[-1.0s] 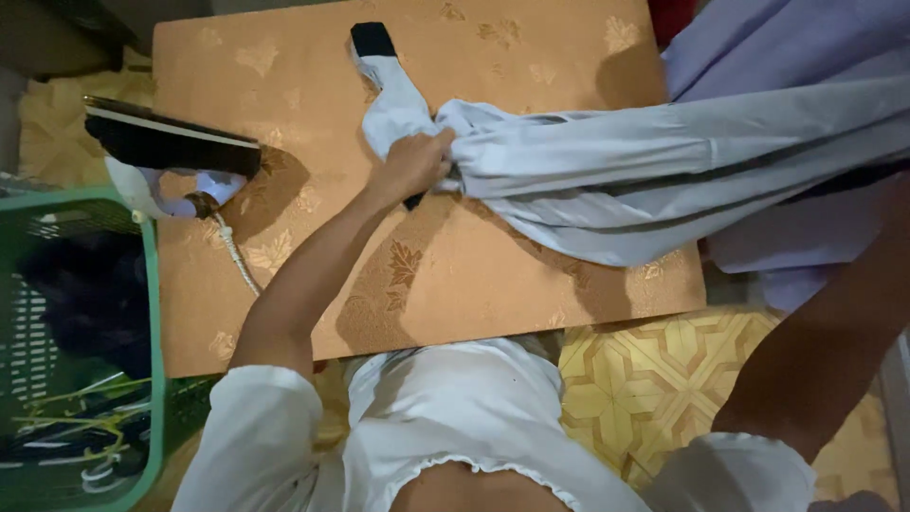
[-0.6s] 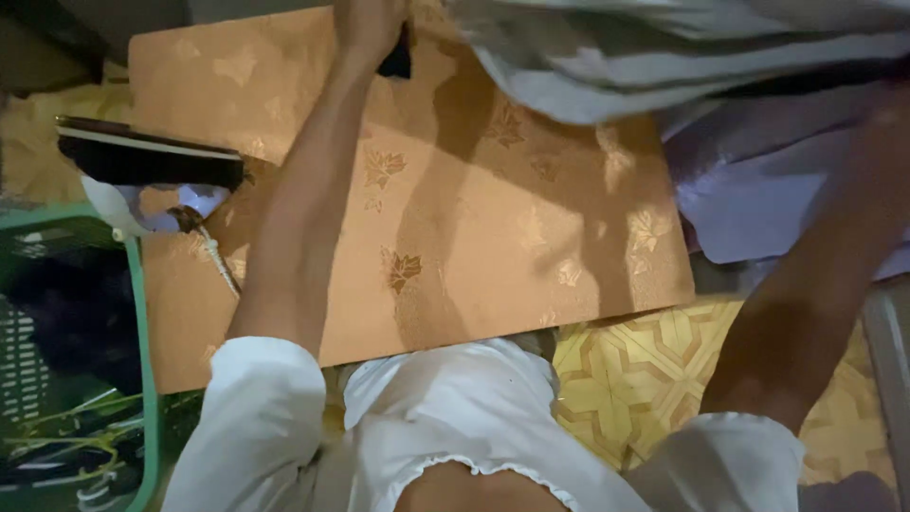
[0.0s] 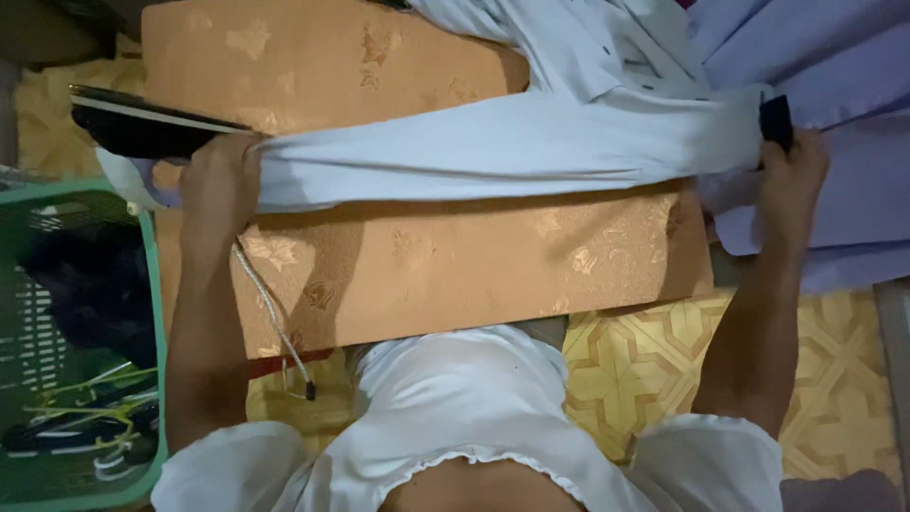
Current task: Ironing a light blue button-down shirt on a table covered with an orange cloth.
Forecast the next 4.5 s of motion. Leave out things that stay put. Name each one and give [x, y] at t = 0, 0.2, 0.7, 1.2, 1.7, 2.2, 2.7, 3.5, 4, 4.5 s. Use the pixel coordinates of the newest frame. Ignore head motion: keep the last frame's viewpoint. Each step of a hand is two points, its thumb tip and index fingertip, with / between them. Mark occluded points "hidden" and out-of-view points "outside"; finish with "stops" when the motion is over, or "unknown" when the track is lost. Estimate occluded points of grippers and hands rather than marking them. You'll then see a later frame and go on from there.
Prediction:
light blue button-down shirt: [569, 121] [572, 139] [571, 144] [554, 144] [549, 148] [548, 150] [550, 149] [547, 149] [555, 145] [555, 145]
white and black clothes iron: [154, 139] [154, 139] [154, 139] [154, 139] [154, 139] [154, 139] [154, 139] [154, 139] [154, 139] [203, 108]
left hand: [253, 156]/[252, 149] [261, 206]/[250, 192] [306, 257]/[256, 236] [273, 263]/[234, 264] [241, 283]/[239, 280] [252, 276]/[242, 278] [262, 283]/[220, 279] [325, 276]/[298, 248] [171, 201]/[137, 196] [194, 112]/[159, 107]
right hand: [770, 146]/[775, 133] [747, 161]/[748, 147] [714, 164]/[730, 162] [635, 178]/[639, 161] [538, 218]/[538, 217] [538, 231]/[536, 225] [490, 261]/[487, 233] [491, 256]/[488, 246] [448, 285]/[449, 242] [492, 250]/[496, 224]

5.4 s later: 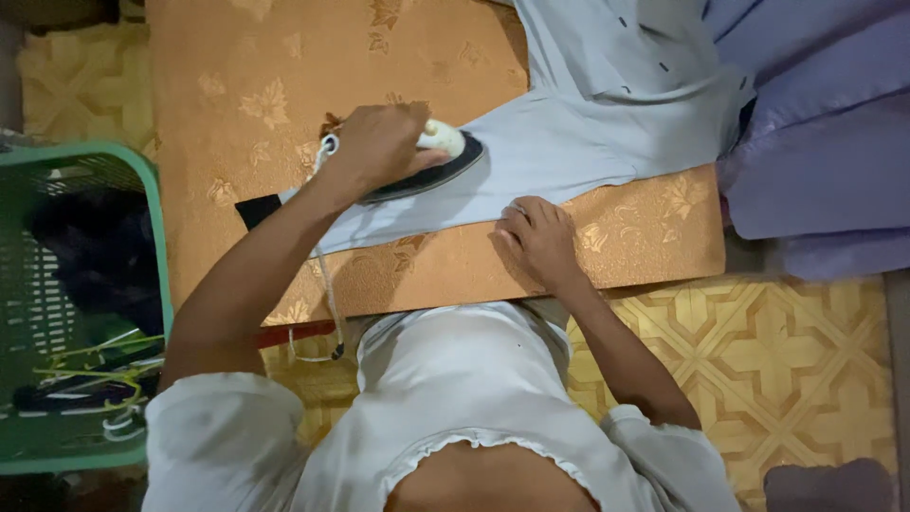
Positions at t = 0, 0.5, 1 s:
light blue button-down shirt: [569, 121] [569, 121] [590, 115]
white and black clothes iron: [409, 159] [475, 128] [490, 114]
left hand: [444, 159]/[415, 131] [514, 119]/[493, 92] [529, 100]/[506, 76]
right hand: [497, 233]/[504, 214] [557, 207]/[561, 200] [621, 161]/[638, 151]

